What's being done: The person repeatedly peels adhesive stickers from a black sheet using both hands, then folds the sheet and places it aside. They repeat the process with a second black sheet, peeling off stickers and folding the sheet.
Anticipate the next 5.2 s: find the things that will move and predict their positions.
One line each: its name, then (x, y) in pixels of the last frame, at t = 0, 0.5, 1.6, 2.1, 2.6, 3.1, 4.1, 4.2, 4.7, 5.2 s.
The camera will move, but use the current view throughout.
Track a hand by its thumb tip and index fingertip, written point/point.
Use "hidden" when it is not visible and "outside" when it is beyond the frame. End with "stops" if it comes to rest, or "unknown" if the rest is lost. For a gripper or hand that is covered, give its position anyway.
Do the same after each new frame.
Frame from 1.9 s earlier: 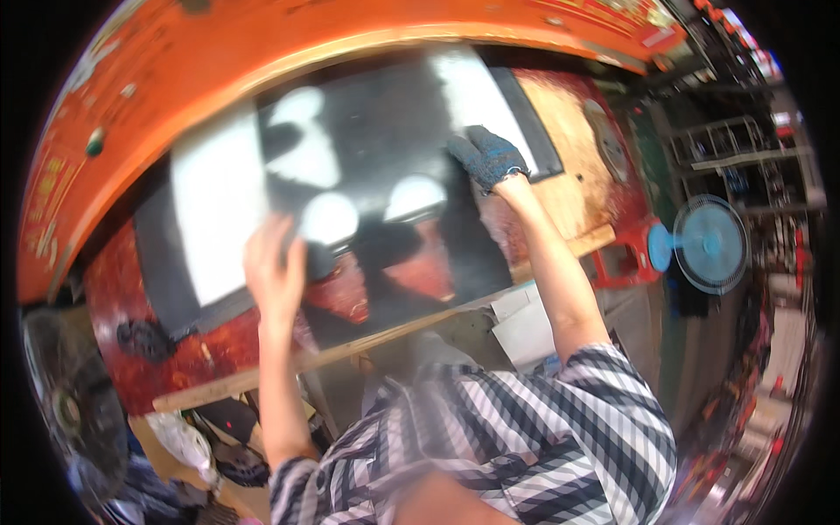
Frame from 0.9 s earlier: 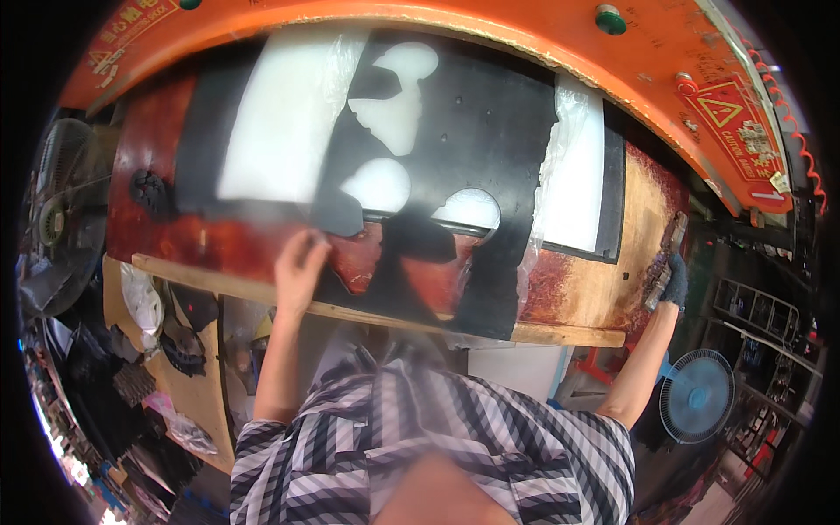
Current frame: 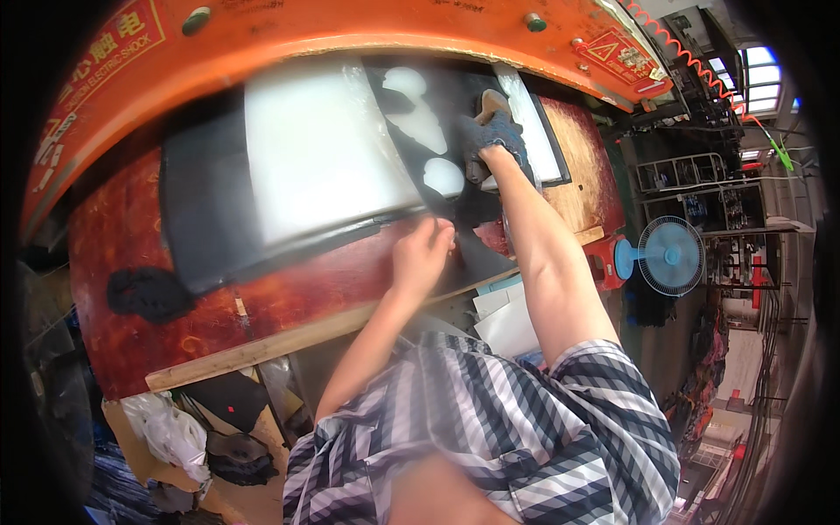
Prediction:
black rubber sheet with cut-outs: (457, 151) (457, 151) (457, 151) (457, 151) (457, 151) (457, 151) (457, 151) (457, 151) (445, 176) (460, 171)
sole-shaped cutting die: (496, 131) (488, 133) (513, 128) (499, 121) (495, 123) (490, 122) (479, 124) (480, 124) (478, 124) (471, 126)
left hand: (447, 229)/(444, 228) (425, 237)/(418, 233) (457, 185)/(452, 164) (451, 188)/(447, 165) (449, 188)/(442, 161) (456, 182)/(447, 160) (456, 166)/(447, 122) (454, 168)/(449, 123) (388, 228)/(385, 211) (384, 293)/(388, 284)
right hand: (470, 130)/(498, 130) (504, 117)/(500, 125) (490, 143)/(501, 111) (489, 145)/(492, 111) (462, 127)/(481, 107) (453, 126)/(468, 115) (498, 167)/(489, 150) (500, 164)/(491, 147) (492, 162)/(496, 147) (450, 156)/(487, 129)

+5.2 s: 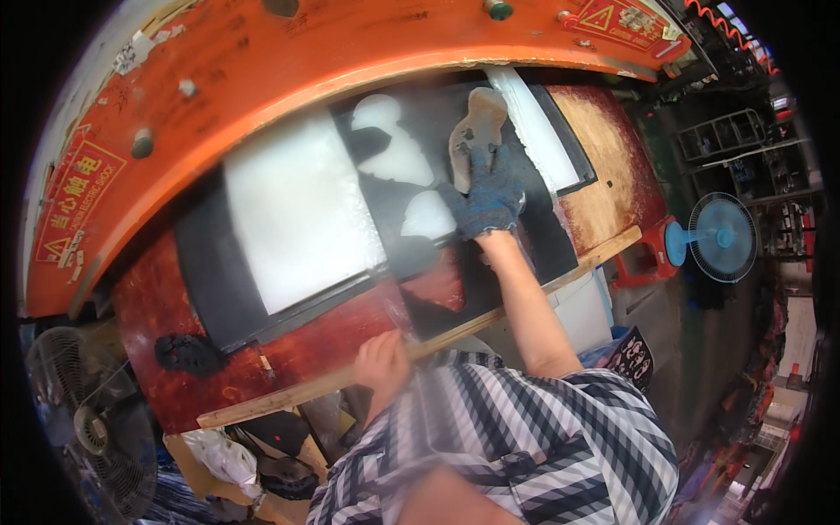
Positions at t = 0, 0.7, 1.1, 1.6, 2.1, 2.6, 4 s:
sole-shaped cutting die: (476, 135) (488, 114) (488, 114) (488, 114) (488, 114) (488, 114) (608, 257)
red sliding press table with wooden edge: (374, 304) (372, 272) (366, 237) (360, 200) (322, 205) (369, 264) (396, 321)
left hand: (396, 338)/(397, 331) (400, 328)/(399, 325) (403, 328)/(386, 317) (383, 295)/(364, 280) (394, 303)/(365, 283) (404, 366)/(395, 356) (506, 264)/(485, 250)
right hand: (445, 186)/(481, 145) (535, 150)/(532, 146) (612, 135)/(585, 145) (509, 280)/(505, 280) (503, 312)/(500, 316) (542, 230)/(548, 216) (605, 275)/(616, 260)

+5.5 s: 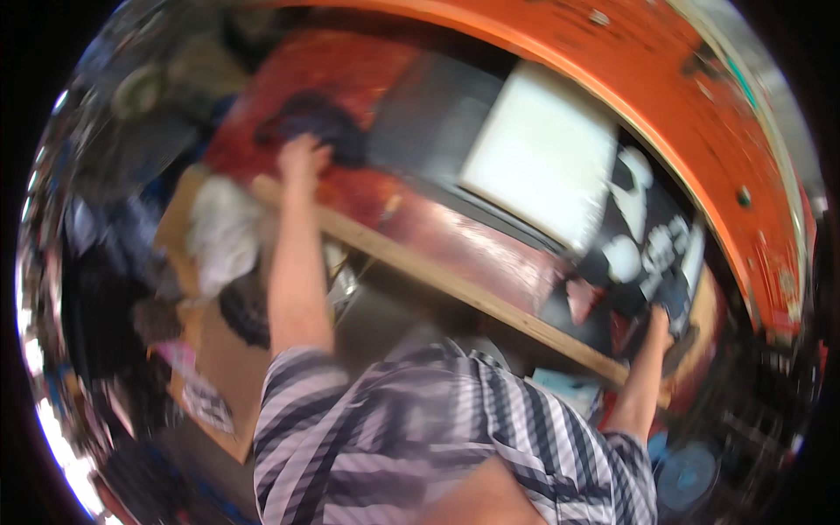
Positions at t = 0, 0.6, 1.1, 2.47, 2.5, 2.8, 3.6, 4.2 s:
black rubber sheet with cut-outs: (637, 236) (648, 258) (640, 320) (629, 354) (627, 347) (658, 357) (658, 284) (665, 288)
sole-shaped cutting die: (681, 349) (681, 349) (681, 349) (681, 349) (681, 349) (681, 349) (681, 349) (658, 349)
left hand: (305, 132)/(308, 137) (314, 136)/(314, 148) (575, 292)/(567, 269) (537, 392)/(543, 369) (535, 384)/(536, 366) (578, 347)/(577, 324) (600, 248)/(596, 227) (548, 247)/(546, 221)
right hand: (668, 270)/(673, 265) (596, 257)/(616, 230) (632, 476)/(644, 454) (664, 369)/(661, 364) (653, 360)/(649, 357) (703, 348)/(691, 334) (682, 305)/(680, 302) (669, 324)/(687, 334)

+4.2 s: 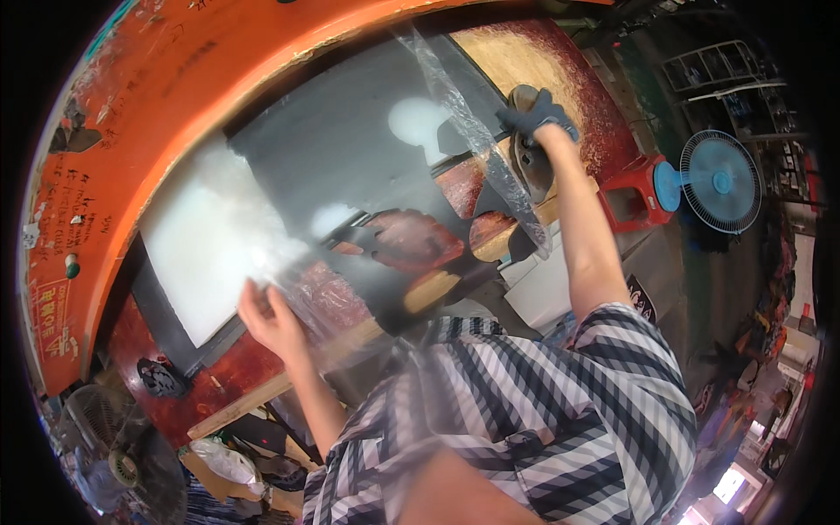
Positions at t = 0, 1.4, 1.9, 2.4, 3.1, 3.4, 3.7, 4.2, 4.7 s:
sole-shaped cutting die: (530, 142) (505, 90) (355, 115) (320, 119) (319, 110) (319, 107) (314, 95) hidden hidden
red sliding press table with wooden edge: (341, 289) (341, 289) (341, 289) (341, 289) (322, 297) (314, 291) (298, 261) (272, 160) (274, 146)
left hand: (270, 287)/(247, 278) (335, 201)/(329, 185) (319, 233)/(302, 215) (325, 260)/(314, 241) (340, 320)/(336, 312) (335, 315)/(333, 307) (312, 276)/(309, 268) (267, 185)/(265, 188) (258, 171)/(256, 175)
right hand: (502, 118)/(547, 92) (515, 38)/(496, 13) (303, 114)/(310, 73) (328, 158)/(330, 103) (313, 145)/(317, 97) (316, 139)/(324, 96) (351, 44)/(342, 53) (399, 4)/(398, 22) (424, 64)/(426, 64)

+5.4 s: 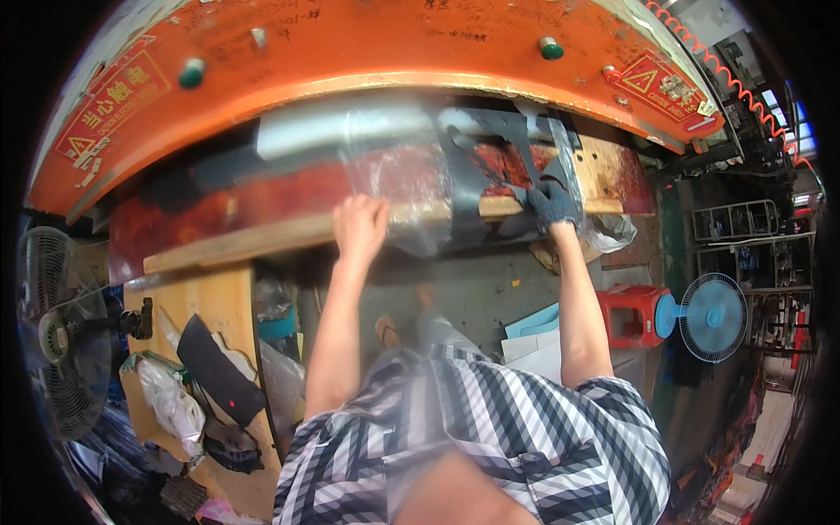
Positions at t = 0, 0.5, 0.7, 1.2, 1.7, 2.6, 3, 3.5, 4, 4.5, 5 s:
black rubber sheet with cut-outs: (486, 157) (486, 157) (486, 157) (486, 157) (486, 157) (486, 157) (514, 210) (520, 210) (535, 207) (546, 350) (546, 350)
sole-shaped cutting die: hidden (452, 126) (451, 131) (505, 152) (527, 174) (538, 180) (538, 180) (538, 180) (538, 180) (538, 180) hidden
red sliding press table with wooden edge: (374, 177) (377, 263) (380, 283) (393, 298) (393, 298) (393, 298) (393, 298) (393, 298) (393, 293) (409, 266) (416, 225)
left hand: (386, 206)/(382, 205) (397, 285)/(394, 288) (401, 310)/(398, 312) (396, 326)/(395, 327) (400, 324)/(398, 323) (403, 324)/(402, 324) (449, 298)/(440, 280) (451, 246)/(443, 224) (414, 322)/(419, 312) (414, 296)/(418, 290) (414, 270)/(403, 255)
right hand: (529, 191)/(536, 187) (451, 143)/(479, 116) (426, 165)/(450, 117) (512, 156)/(504, 138) (507, 193)/(529, 163) (562, 199)/(561, 196) (558, 245)/(552, 247) (546, 212)/(547, 219) (555, 206)/(557, 212) (559, 193)/(561, 196) (576, 209)/(587, 203)

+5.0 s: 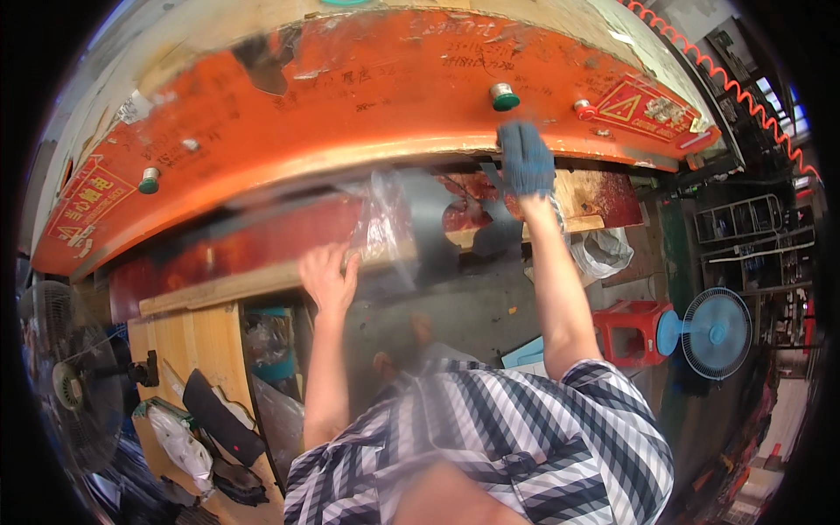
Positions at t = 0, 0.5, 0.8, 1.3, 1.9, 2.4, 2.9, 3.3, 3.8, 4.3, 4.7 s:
black rubber sheet with cut-outs: (453, 210) (453, 210) (453, 210) (453, 210) (453, 210) (453, 210) (435, 255) (424, 255) (430, 267) (423, 261) (423, 261)
sole-shaped cutting die: hidden hidden hidden hidden (465, 179) (514, 235) (541, 252) (564, 242) (496, 197) (492, 210) (492, 204)
red sliding press table with wooden edge: (361, 220) (353, 213) (358, 208) (350, 213) (352, 312) (373, 358) (373, 358) (373, 358) (373, 358) (373, 358) (362, 357)
left hand: (358, 256)/(345, 243) (353, 248)/(336, 219) (357, 239)/(340, 217) (363, 256)/(345, 236) (368, 342)/(362, 345) (367, 382)/(362, 375) (411, 338)/(414, 333) (391, 368)/(390, 359) (371, 391)/(364, 384) (379, 387)/(374, 393) (379, 385)/(371, 395)
right hand: (497, 153)/(502, 141) (480, 208)/(496, 190) (487, 195)/(495, 185) (496, 215)/(505, 202) (446, 200)/(477, 175) (524, 231)/(504, 205) (558, 240)/(536, 215) (571, 235)/(564, 209) (470, 220)/(495, 188) (500, 207)/(505, 191) (492, 259)/(523, 233)

